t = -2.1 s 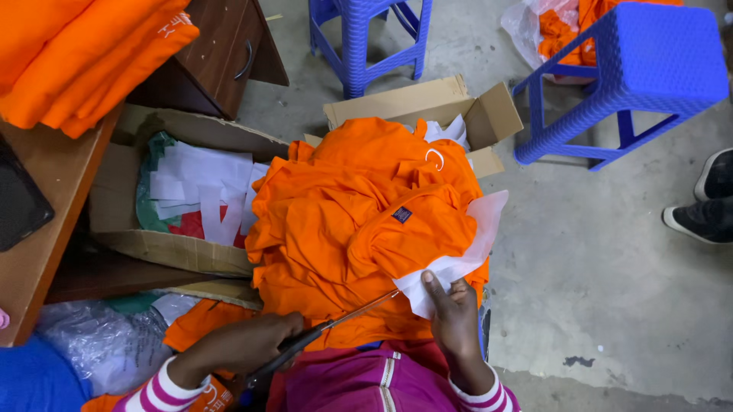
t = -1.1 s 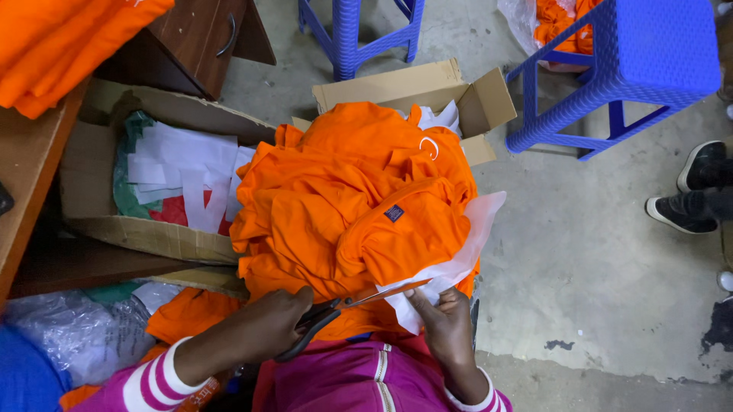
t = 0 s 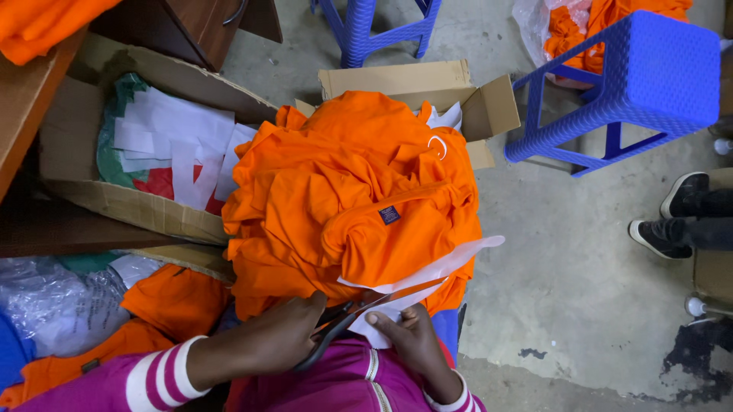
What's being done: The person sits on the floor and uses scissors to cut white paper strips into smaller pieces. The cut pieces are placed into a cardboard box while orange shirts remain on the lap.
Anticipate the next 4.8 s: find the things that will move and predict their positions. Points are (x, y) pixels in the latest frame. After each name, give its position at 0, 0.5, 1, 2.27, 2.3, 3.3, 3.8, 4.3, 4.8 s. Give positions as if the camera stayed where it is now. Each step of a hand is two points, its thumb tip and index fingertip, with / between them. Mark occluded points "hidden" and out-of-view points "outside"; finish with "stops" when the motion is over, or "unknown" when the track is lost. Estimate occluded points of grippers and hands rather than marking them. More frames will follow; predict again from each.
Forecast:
black-handled scissors: (362, 307) (359, 307) (362, 310) (380, 303) (378, 301) (372, 303) (359, 294) (355, 309) (398, 235)
white paper strip: (429, 278) (435, 275) (430, 286) (434, 285) (434, 285) (433, 298) (411, 308) (396, 305) (384, 298)
left hand: (319, 341)/(318, 331) (330, 344)/(320, 328) (334, 344)/(319, 335) (344, 336)/(344, 318) (343, 334)/(343, 316) (328, 337)/(330, 318) (347, 315)/(317, 303) (312, 351)/(309, 339) (385, 262)/(369, 240)
right hand: (369, 322)/(375, 333) (402, 309)/(403, 302) (392, 318)/(407, 338) (393, 307)/(398, 321) (392, 306)/(400, 327) (404, 313)/(396, 314) (438, 317)/(427, 311) (386, 322)/(384, 328) (385, 308)/(395, 273)

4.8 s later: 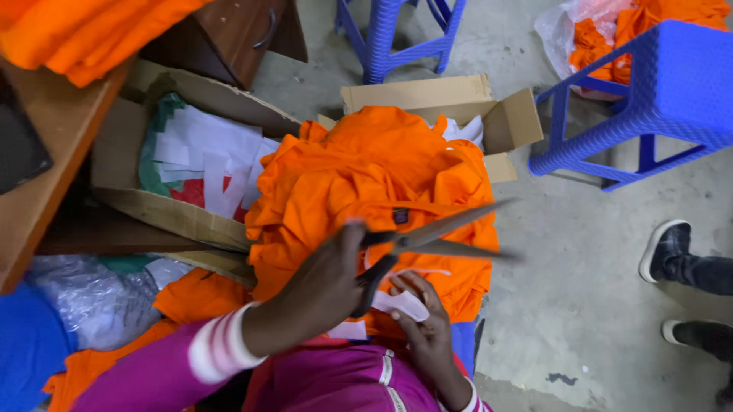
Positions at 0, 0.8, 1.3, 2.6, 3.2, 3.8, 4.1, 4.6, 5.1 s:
black-handled scissors: (405, 241) (142, 182) (183, 254) (448, 198) (411, 211) (405, 215) (436, 233) (361, 185) (256, 124)
orange T-shirt: (389, 240) (168, 159) (186, 244) stops
orange T-shirt: hidden (361, 195) (361, 195) (393, 190) (387, 205) (370, 189) (372, 190) (355, 190) (330, 198)
white paper strip: (395, 306) (370, 283) (420, 180) hidden hidden hidden hidden hidden hidden
left hand: (393, 267)/(378, 246) (122, 209)/(95, 206) (181, 286)/(168, 289) (441, 243)/(412, 225) (417, 277)/(410, 253) (396, 290)/(416, 257) (415, 306)/(432, 278) (375, 254)/(374, 209) (273, 158)/(261, 145)
right hand: (396, 316)/(407, 281) (402, 295)/(396, 280) (471, 181)/(470, 166) (437, 245)/(436, 244) (430, 259)/(440, 282) (425, 131)/(441, 121) (413, 140)/(421, 130) (399, 176)/(393, 166) (424, 218)/(413, 207)

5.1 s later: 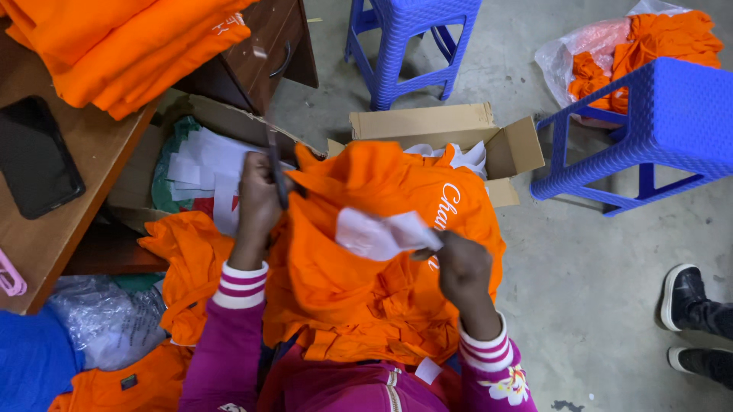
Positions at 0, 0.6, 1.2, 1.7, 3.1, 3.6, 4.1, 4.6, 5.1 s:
black-handled scissors: (274, 154) (378, 137) (324, 191) (381, 242) (257, 225) (338, 94) (360, 107) (318, 373) (358, 331)
orange T-shirt: (344, 229) (372, 227) (371, 224) (362, 223) (362, 215) (350, 224) (362, 219) (348, 220) (346, 222)
white paper strip: (384, 232) (454, 216) (449, 251) (451, 249) (378, 267) (410, 220) (421, 223) (417, 221) (419, 230)
left hand: (289, 186)/(278, 174) (357, 181)/(347, 168) (316, 238)/(301, 219) (399, 288)/(378, 273) (313, 246)/(291, 238) (369, 145)/(349, 125) (365, 153)/(338, 147) outside (347, 390)/(334, 381)
right hand: (434, 251)/(423, 240) (521, 234)/(509, 242) (533, 260)/(524, 248) (426, 267)/(432, 248) (461, 282)/(451, 281) (450, 327)/(435, 311) (408, 293)/(398, 280) (403, 289)/(398, 281) (394, 297)/(385, 308)

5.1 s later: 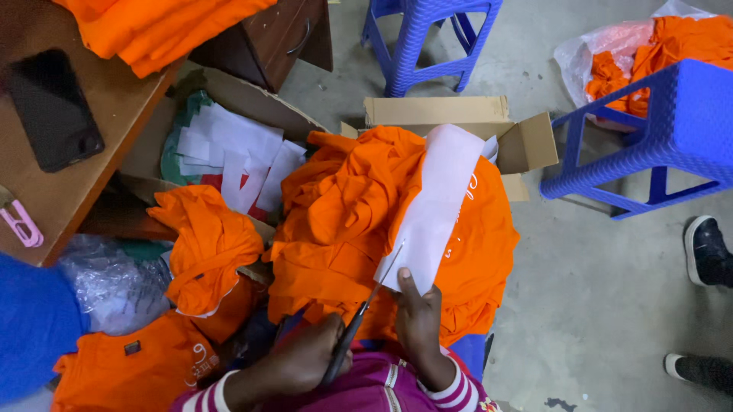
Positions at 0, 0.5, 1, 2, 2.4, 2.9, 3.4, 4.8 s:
black-handled scissors: (365, 307) (382, 265) (381, 233) (386, 198) (386, 198) (388, 192) (386, 164) (319, 110)
orange T-shirt: (361, 197) (354, 197) (349, 195) (345, 187) (341, 182) (337, 183) (337, 181) (371, 186)
white paper strip: (435, 208) (429, 205) (408, 205) (415, 210) (421, 209) (423, 205) (421, 206) (340, 175)
left hand: (352, 363)/(340, 354) (374, 331)/(364, 322) (378, 291)/(373, 293) (387, 251)/(372, 258) (357, 253)/(364, 258) (380, 241)/(371, 243) (390, 215)/(375, 212) (342, 157)/(327, 143)
right hand: (406, 274)/(396, 284) (397, 284)/(394, 275) (395, 289)/(390, 302) (400, 291)/(391, 289) (399, 293)/(392, 282) (397, 290)/(388, 286) (398, 291)/(394, 278) (398, 268)/(412, 268)

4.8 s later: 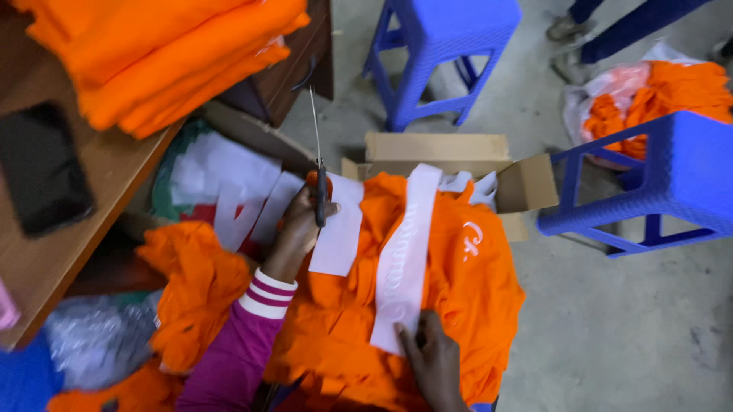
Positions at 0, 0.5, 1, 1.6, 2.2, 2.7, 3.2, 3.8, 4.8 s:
black-handled scissors: (320, 166) (426, 145) (423, 121) (381, 252) (365, 274) (378, 361) (351, 371) (368, 346) (362, 357)
orange T-shirt: (372, 246) hidden hidden (399, 264) (358, 255) (365, 271) (368, 274) (368, 276) (378, 279)
white paper strip: (339, 225) (414, 189) (438, 159) stops
white paper strip: (404, 257) hidden hidden (462, 299) (417, 278) (436, 274) (439, 280) (434, 291) (427, 307)
left hand: (342, 214)/(326, 199) (430, 174)/(423, 171) (417, 164)/(417, 162) (389, 305)/(377, 280) (368, 320)/(347, 309) (358, 398)/(344, 395) outside/(320, 406) (344, 396)/(337, 379) outside/(324, 397)

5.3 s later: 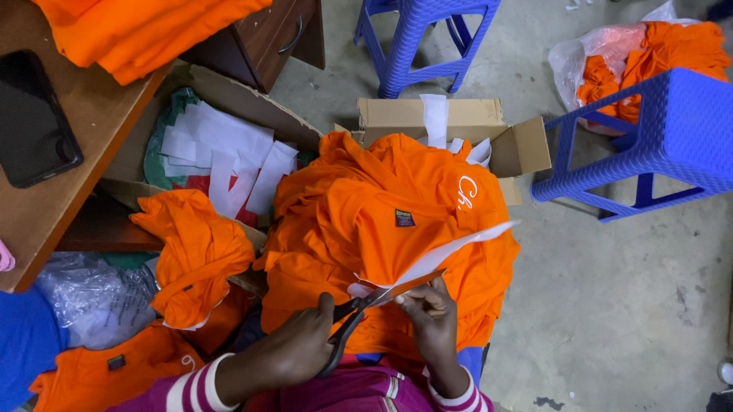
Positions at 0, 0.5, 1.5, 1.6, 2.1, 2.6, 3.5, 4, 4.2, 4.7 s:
black-handled scissors: (366, 301) (384, 300) (399, 297) (397, 298) (390, 296) (392, 304) (380, 308) (423, 228) (328, 165) (173, 243)
orange T-shirt: (378, 229) (385, 229) (392, 232) (392, 232) (393, 235) (398, 237) (386, 240) (345, 206) (306, 194) (213, 269)
white paper strip: (433, 259) (430, 268) (435, 283) (435, 285) (439, 296) (445, 300) (403, 317) (378, 292) (368, 296) (436, 189)
left hand: (338, 347)/(332, 319) (358, 346)/(350, 333) (370, 334)/(366, 319) (361, 332)/(365, 315) (374, 318)/(356, 304) (349, 344)/(357, 320) (354, 356)/(344, 337) (384, 248)/(390, 226) (324, 187)/(310, 172) (172, 279)/(149, 281)
right hand: (400, 302)/(400, 300) (393, 320)/(391, 318) (408, 313)/(406, 315) (411, 317)/(410, 309) (489, 302)/(469, 321) (477, 311)/(465, 314) (396, 338)/(389, 320) (431, 312)/(425, 315) (430, 310)/(429, 320) (498, 203)/(499, 201)

